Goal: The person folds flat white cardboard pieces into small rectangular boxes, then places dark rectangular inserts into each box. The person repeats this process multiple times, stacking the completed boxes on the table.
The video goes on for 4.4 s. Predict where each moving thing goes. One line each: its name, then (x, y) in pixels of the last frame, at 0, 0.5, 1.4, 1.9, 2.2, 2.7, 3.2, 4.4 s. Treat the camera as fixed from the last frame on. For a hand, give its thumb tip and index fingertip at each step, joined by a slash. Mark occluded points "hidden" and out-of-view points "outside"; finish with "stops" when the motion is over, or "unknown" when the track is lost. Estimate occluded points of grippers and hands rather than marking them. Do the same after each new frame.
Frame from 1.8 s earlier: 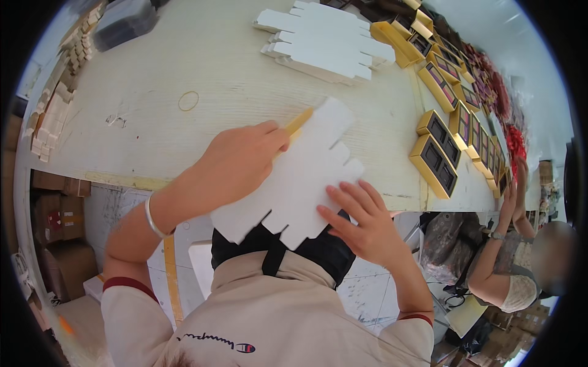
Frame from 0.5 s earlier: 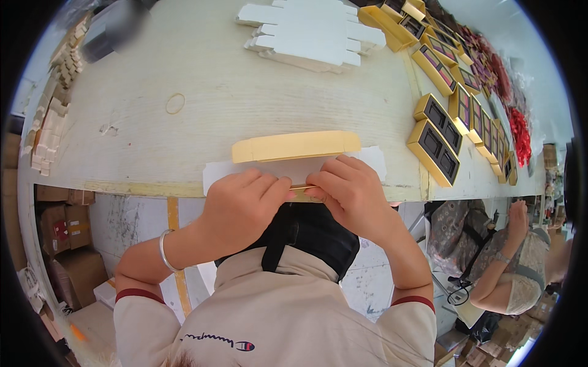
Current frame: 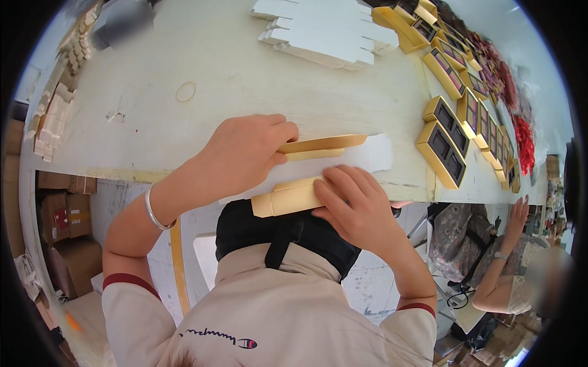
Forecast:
gold cardboard box: (317, 170) (312, 161) (300, 164) (295, 148) (297, 148) (301, 153) (306, 147) (306, 139)
left hand: (281, 156)/(287, 143) (280, 136)/(287, 122) (278, 144)/(291, 130) (281, 185)/(297, 165) (298, 186)/(292, 168) (269, 214)/(276, 190) (299, 193)/(303, 175) (299, 167)/(301, 157)
right hand: (320, 206)/(319, 185) (325, 217)/(321, 190) (313, 179)/(318, 173) (314, 146)/(314, 145) (315, 149)/(309, 145) (325, 207)/(321, 193) (311, 199)/(319, 183) (311, 186)/(319, 181)

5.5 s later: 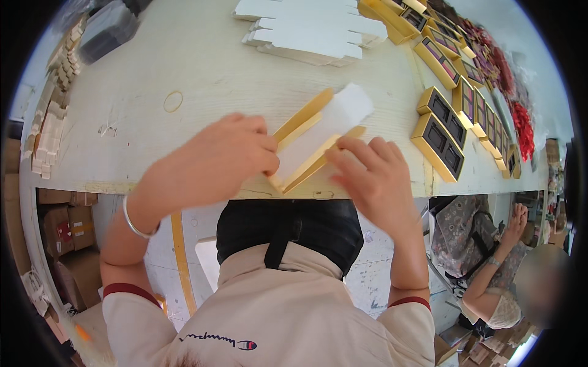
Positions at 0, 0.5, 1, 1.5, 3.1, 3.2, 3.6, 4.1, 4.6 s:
gold cardboard box: (308, 142) (296, 143) (302, 144) (296, 134) (287, 115) (287, 115) (285, 108) (284, 115) (286, 116)
left hand: (246, 169)/(270, 168) (278, 196)/(284, 168) (264, 147)/(273, 148) (288, 188)/(285, 172) (284, 161)/(284, 152) (283, 160)/(283, 151) (282, 152)/(281, 131) (276, 165)/(276, 160) (275, 170)/(276, 163)
right hand: (339, 177)/(340, 159) (351, 192)/(334, 167) (319, 201)/(316, 181) (303, 180)/(315, 176) (307, 167)/(311, 149) (306, 162)/(310, 145) (298, 158)/(300, 137) (303, 170)/(295, 162) (307, 169)/(310, 165)

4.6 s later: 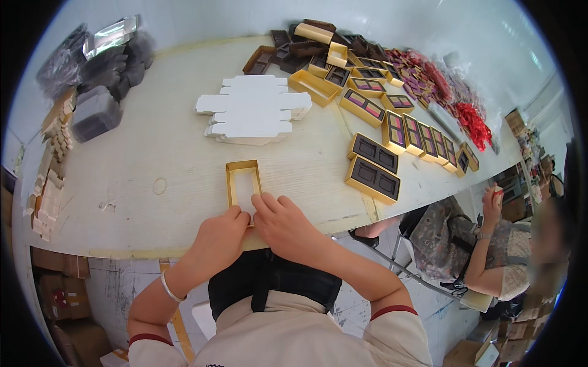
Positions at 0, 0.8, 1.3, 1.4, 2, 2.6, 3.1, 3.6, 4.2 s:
gold cardboard box: (244, 188) (293, 192) (259, 169) (259, 169) (259, 193) (262, 197) (257, 198) stops
dark brown plastic insert: (259, 61) (259, 61) (265, 51) (284, 98) (296, 170) (268, 194) (261, 196) (259, 195) (255, 198)
left hand: (244, 230)/(244, 225) (260, 217)/(261, 216) (249, 210)/(234, 155) (248, 197)/(228, 130) (275, 217)/(251, 161) (258, 218)/(258, 172) (251, 220)/(253, 176) (245, 218)/(257, 180) (239, 218)/(252, 182)
right hand: (268, 226)/(270, 222) (301, 92)/(296, 84) (268, 41)/(267, 45) (271, 78)/(269, 87) (313, 187)/(287, 159) (291, 206)/(266, 174) (293, 211)/(280, 178) (287, 202)/(279, 185) (285, 214)/(270, 191)

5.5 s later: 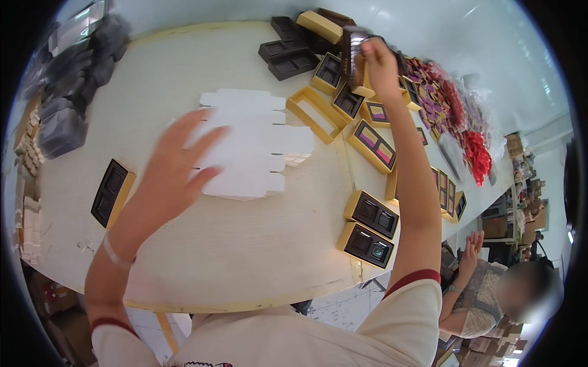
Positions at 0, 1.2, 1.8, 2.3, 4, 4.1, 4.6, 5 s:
gold cardboard box: (114, 195) (114, 195) (114, 195) (114, 195) (148, 207) (242, 255) (327, 144) (327, 144)
gold cardboard box: (316, 114) (190, 269) (233, 273) (232, 268) (343, 205) stops
gold cardboard box: (366, 83) (366, 83) (366, 83) (366, 83) (363, 74) (358, 70) (394, 187) (267, 262)
dark brown plastic insert: (109, 192) (109, 192) (109, 192) (109, 192) (140, 207) (243, 257) (329, 140) (329, 140)
dark brown plastic insert: (355, 57) (292, 247) (240, 261) (237, 259) (347, 204) stops
stack of flat white cardboard blanks: (242, 142) (242, 142) (242, 142) (242, 142) (242, 142) (242, 142) (242, 142) (224, 141)
left hand: (211, 166)/(225, 130) (191, 290)/(183, 252) (209, 283)/(212, 251) (209, 288)/(221, 254) (130, 222)/(112, 184) (225, 278)/(236, 237) (343, 229)/(353, 193) (260, 188)/(264, 145)
right hand: (363, 43)/(362, 47) (289, 295)/(273, 267) (249, 286)/(226, 261) (258, 286)/(242, 268) (350, 100)/(362, 85) (349, 89)/(360, 89) (409, 234)/(413, 225) (298, 287)/(299, 274)

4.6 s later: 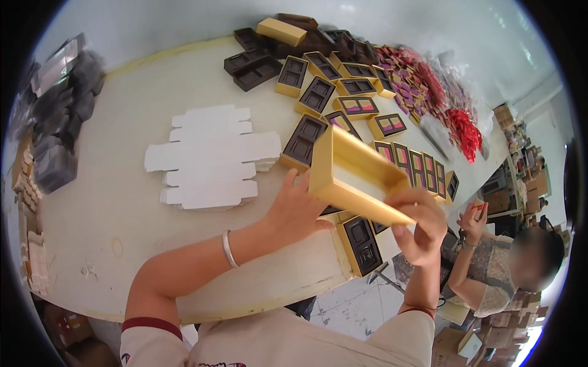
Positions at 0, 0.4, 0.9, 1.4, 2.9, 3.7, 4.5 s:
gold cardboard box: (360, 179) (256, 266) (254, 268) (254, 268) (267, 274) (264, 266) (263, 261)
dark brown plastic insert: (257, 73) (257, 73) (262, 75) (232, 78) (271, 270) (264, 263) (263, 261)
stack of flat white cardboard blanks: (212, 157) (208, 156) (147, 193) (139, 199) stops
left hand: (331, 229)/(336, 192) (245, 197)/(245, 155) (183, 229)/(173, 188) (187, 236)/(154, 178) (251, 287)/(259, 252) (240, 281)/(257, 267) (230, 278)/(243, 267)
right hand: (390, 226)/(393, 216) (291, 289)/(289, 276) (261, 90)/(258, 87) (249, 66)/(253, 79) (291, 274)/(283, 260) (288, 272)/(279, 260) (289, 280)/(281, 264)

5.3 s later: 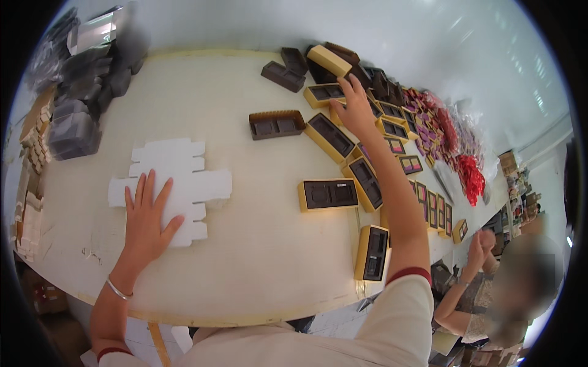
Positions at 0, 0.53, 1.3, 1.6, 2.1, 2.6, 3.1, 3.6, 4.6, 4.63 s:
gold cardboard box: (329, 61) (336, 60) (263, 278) (260, 279) (259, 279) (259, 280) (256, 278) (259, 274) (315, 181) (315, 181)
dark brown plastic insert: (277, 125) (277, 125) (277, 125) (274, 131) (263, 293) (259, 278) (255, 274) (260, 274) (318, 177) (318, 177)
right hand: (331, 101)/(339, 80) (361, 66)/(335, 70) (278, 84)/(286, 75) (284, 141)/(283, 132) (267, 247)/(255, 250) (285, 287)/(284, 262) (284, 283)/(273, 263) (290, 288)/(277, 268) (196, 227)/(190, 209) (195, 226)/(191, 210)

